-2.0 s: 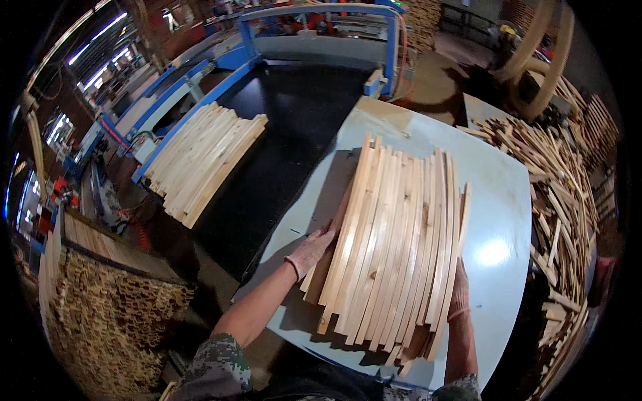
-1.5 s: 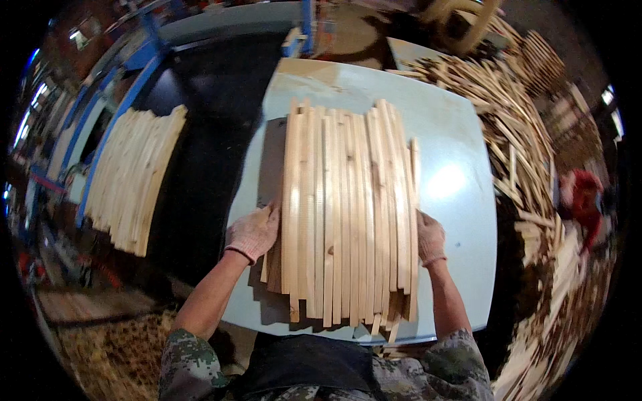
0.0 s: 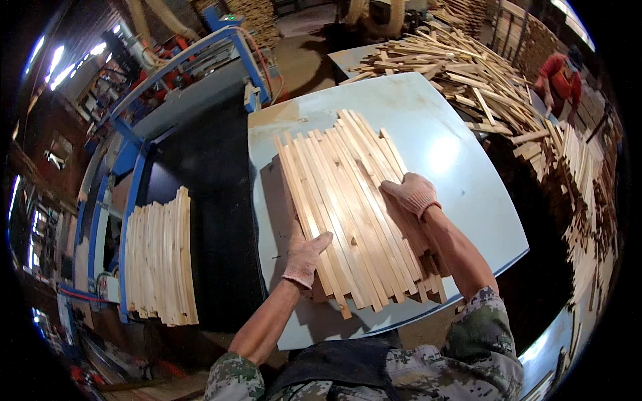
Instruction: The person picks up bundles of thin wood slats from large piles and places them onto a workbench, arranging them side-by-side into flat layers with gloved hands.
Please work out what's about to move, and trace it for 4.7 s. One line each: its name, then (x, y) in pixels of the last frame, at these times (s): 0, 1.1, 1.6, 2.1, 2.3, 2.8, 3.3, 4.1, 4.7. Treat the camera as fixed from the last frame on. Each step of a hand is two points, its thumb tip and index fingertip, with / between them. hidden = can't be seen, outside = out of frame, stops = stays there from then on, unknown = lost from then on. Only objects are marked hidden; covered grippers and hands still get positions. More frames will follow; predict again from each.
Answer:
layer of pale knotty wood slats: (351, 211) (231, 262) (220, 261) (181, 162) stops
single thin wood slat: hidden hidden hidden (243, 256) (243, 256) (241, 250) (279, 231) (291, 241) (293, 240)
left hand: (330, 234)/(313, 211) (215, 276)/(214, 266) (194, 275)/(187, 264) (152, 298)/(146, 291) (140, 305)/(133, 302) (118, 296)/(104, 294) (116, 294)/(104, 288) (128, 284)/(126, 273) (245, 273)/(240, 254)
right hand: (384, 185)/(405, 194) (267, 251)/(289, 254) (249, 255)/(271, 248) (266, 305)/(284, 287) (263, 324)/(272, 301) (275, 316)/(280, 296) (312, 300)/(319, 279) (322, 318)/(338, 295) (418, 261)/(443, 239)

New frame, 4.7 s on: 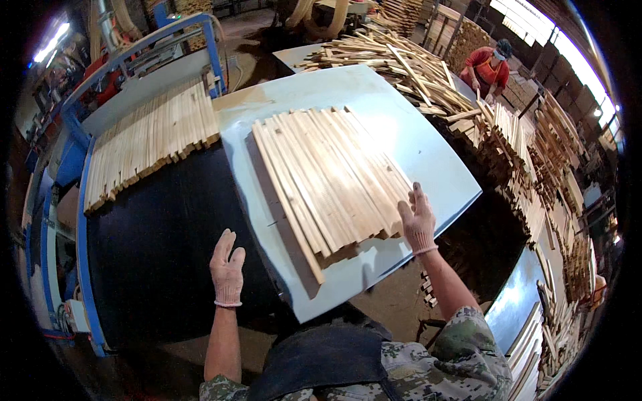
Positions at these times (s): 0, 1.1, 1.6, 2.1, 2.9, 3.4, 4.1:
layer of pale wood slats: (333, 178) (314, 179) stops
single thin wood slat: (286, 206) (274, 210) (269, 202) stops
left hand: (240, 250)/(230, 231) (283, 206)/(259, 195) (290, 202)/(257, 193) (289, 199)/(256, 187) stops
right hand: (402, 203)/(417, 184) (358, 145)/(374, 153) (356, 143)/(369, 152) (357, 137)/(361, 141) (338, 129)/(345, 119) stops

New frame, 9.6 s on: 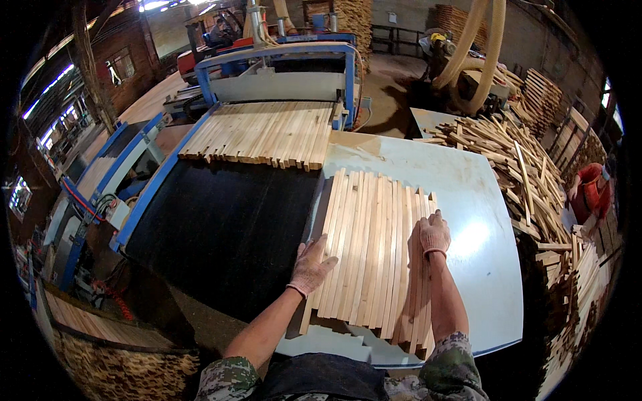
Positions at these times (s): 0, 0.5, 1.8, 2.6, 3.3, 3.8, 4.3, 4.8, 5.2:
layer of pale wood slats: (376, 254) (376, 254) (349, 254) (178, 217) (175, 210) hidden hidden hidden hidden
single thin wood slat: (324, 247) (324, 247) (294, 247) hidden hidden hidden hidden hidden hidden
left hand: (336, 261)/(323, 236) (334, 260)/(323, 236) (312, 262)/(299, 236) (170, 217)/(162, 207) (156, 207)/(149, 198) (293, 362)/(306, 361) (310, 380)/(310, 372) (382, 400)/(376, 399) outside
right hand: (425, 219)/(439, 211) (425, 219)/(439, 212) (410, 260)/(419, 276) (195, 220)/(206, 229) (186, 291)/(186, 280) outside outside outside outside

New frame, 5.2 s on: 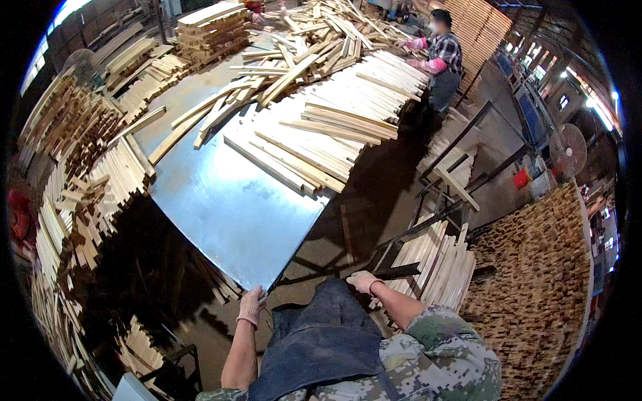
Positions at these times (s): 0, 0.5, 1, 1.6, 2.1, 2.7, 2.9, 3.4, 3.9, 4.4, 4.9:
small bundle of tan wood slats: (343, 123) (343, 123) (346, 124) (336, 122) (336, 125) (334, 130) (334, 132) (334, 134) (336, 134) (334, 126) (397, 176)
left hand: (260, 288)/(261, 293) (322, 170)/(322, 175) (336, 140)/(336, 142) (341, 140)/(342, 143) (351, 141)/(342, 147) (348, 154)/(336, 161) (348, 151)/(334, 159) (349, 150)/(334, 156) (343, 153)/(333, 158) (308, 183)/(304, 188) (300, 222)/(298, 224)
right hand: (349, 280)/(352, 283) (381, 171)/(392, 155) (389, 146)/(386, 129) (382, 158)/(379, 142) (380, 162)/(379, 142) (365, 170)/(360, 166) (361, 177)/(360, 169) (361, 173)/(360, 175) (367, 162)/(364, 165) (335, 147)/(340, 132) (389, 206)/(409, 191)

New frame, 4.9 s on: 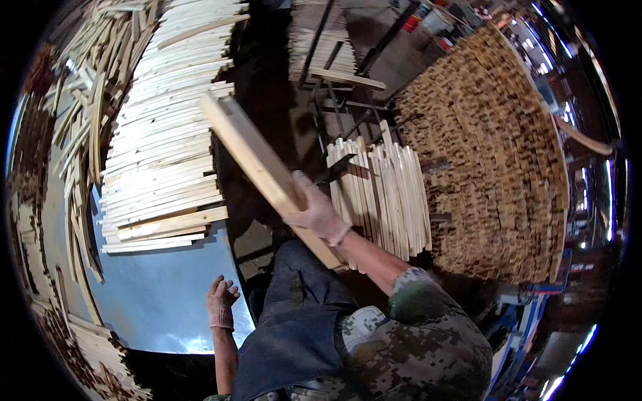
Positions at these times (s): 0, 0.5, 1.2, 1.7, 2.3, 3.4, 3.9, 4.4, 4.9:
small bundle of tan wood slats: (269, 175) (393, 193) (387, 193) (389, 188) (389, 188) hidden hidden hidden hidden
batch of cream wood slats: (160, 195) (160, 195) (160, 195) (160, 195) (160, 195) (157, 197) (159, 200) (157, 213) (158, 227)
left hand: (223, 280)/(223, 274) (252, 269)/(249, 264) (255, 280)/(254, 276) (247, 287)/(249, 283) (232, 242)/(234, 240) (187, 223)/(187, 236) (172, 244)/(180, 252) (168, 266)/(173, 267) (152, 261)/(154, 270)
right hand: (287, 217)/(297, 171) (387, 220)/(408, 198) (374, 224)/(389, 206) (378, 213)/(385, 202) (300, 221)/(301, 204) (220, 131)/(222, 142) (222, 138)/(229, 126) (226, 166)/(230, 164) (159, 181)/(157, 169)

